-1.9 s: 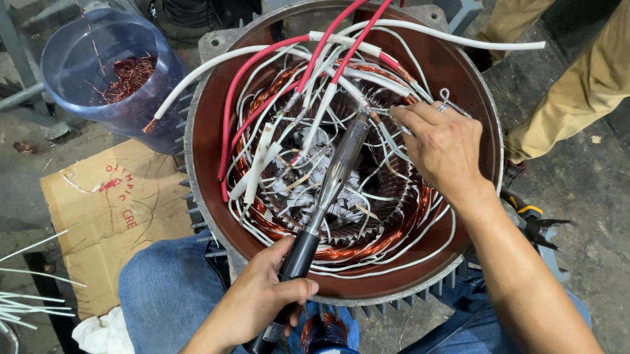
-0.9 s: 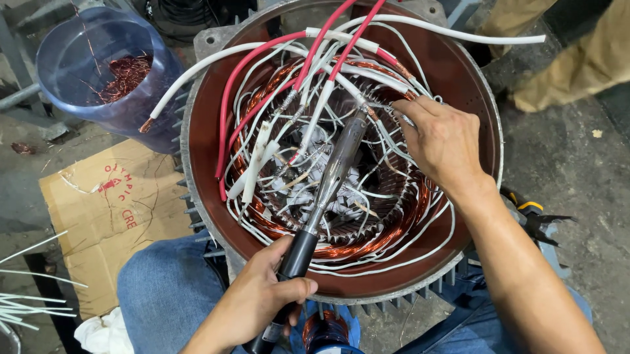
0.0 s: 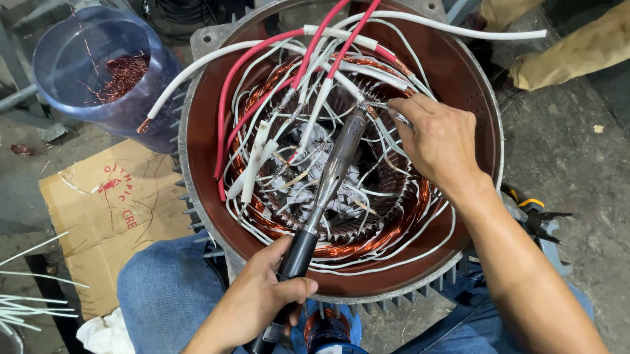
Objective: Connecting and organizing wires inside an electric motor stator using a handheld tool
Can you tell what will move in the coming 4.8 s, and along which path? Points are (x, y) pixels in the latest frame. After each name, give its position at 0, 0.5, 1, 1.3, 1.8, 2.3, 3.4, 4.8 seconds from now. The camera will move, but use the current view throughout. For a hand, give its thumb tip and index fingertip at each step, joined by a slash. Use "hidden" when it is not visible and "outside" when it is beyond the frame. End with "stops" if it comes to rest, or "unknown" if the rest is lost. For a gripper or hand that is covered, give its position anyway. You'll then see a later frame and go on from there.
right hand: (399, 116)/(394, 103) (404, 120)/(402, 107) (401, 116)/(400, 105) (404, 118)/(401, 108) (402, 116)/(399, 108) (405, 112)/(401, 104) (401, 111)/(397, 103) (397, 116)/(403, 114)

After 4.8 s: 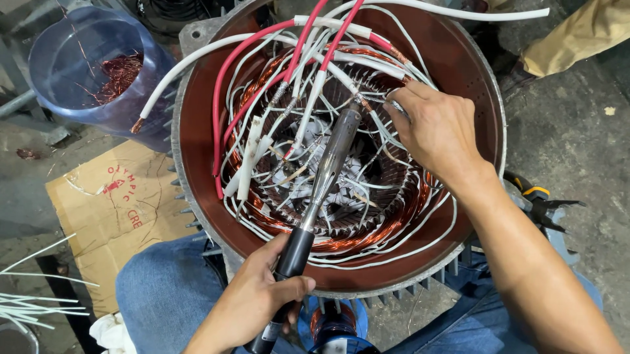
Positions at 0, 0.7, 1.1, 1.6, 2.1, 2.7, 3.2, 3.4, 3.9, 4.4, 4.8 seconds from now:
silver solder wire: (396, 104) (397, 106) (395, 110) (396, 103) (398, 102) (398, 105) (398, 110) (395, 113) (399, 110) (390, 115) (387, 118)
right hand: (394, 107)/(400, 104) (392, 106)/(396, 102) (397, 107)/(391, 101) (397, 102)/(389, 94) (401, 102)/(389, 87) (396, 107)/(391, 95) (408, 114)/(393, 94) (412, 119)/(394, 96) (415, 120)/(397, 100) (403, 125)/(388, 102) (396, 121)/(383, 101)

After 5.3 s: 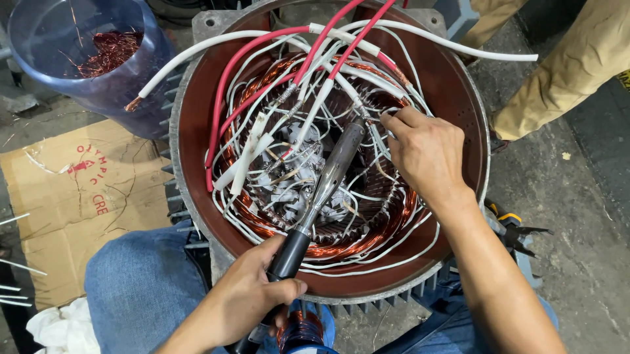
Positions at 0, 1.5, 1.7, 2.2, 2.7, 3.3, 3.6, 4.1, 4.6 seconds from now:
silver solder wire: (389, 133) (410, 131) (412, 135) (411, 135) (391, 151) stops
right hand: (398, 141)/(387, 117) (403, 125)/(402, 117) (404, 126)/(401, 117) (402, 125)/(400, 117) (391, 138)/(389, 131) (393, 150)/(385, 131) (393, 144)/(386, 129) (393, 141)/(391, 132) (391, 146)/(386, 129)

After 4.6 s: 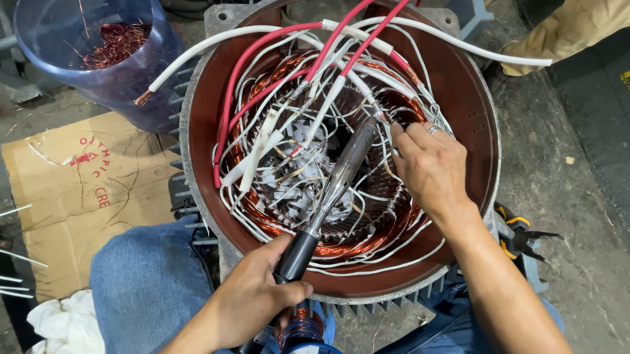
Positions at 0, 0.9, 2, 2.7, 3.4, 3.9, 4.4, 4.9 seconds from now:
silver solder wire: (395, 151) (411, 134) (408, 137) (414, 133) (420, 133) (420, 128) (417, 134) (414, 143)
left hand: (306, 291)/(318, 254) (306, 291)/(312, 265) (305, 292)/(315, 262) (305, 293)/(312, 264) (307, 295)/(305, 274) (305, 293)/(313, 265) (306, 294)/(316, 266) (306, 294)/(311, 273)
right hand: (399, 144)/(395, 126) (404, 131)/(403, 117) (403, 134)/(401, 118) (406, 126)/(408, 115) (410, 126)/(417, 123) (408, 126)/(407, 120) (411, 134)/(410, 123) (412, 141)/(412, 131)

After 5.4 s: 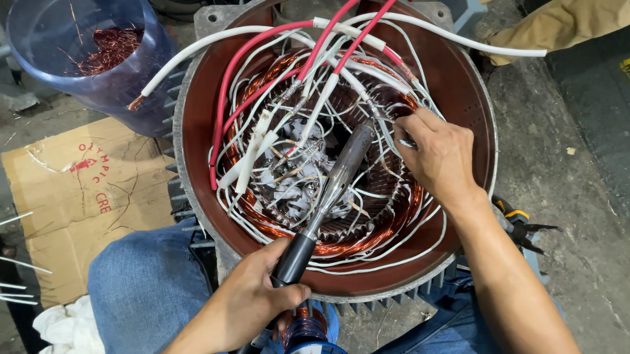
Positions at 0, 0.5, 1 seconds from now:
left hand: (304, 297)/(301, 277) (302, 301)/(303, 279) (303, 297)/(312, 264)

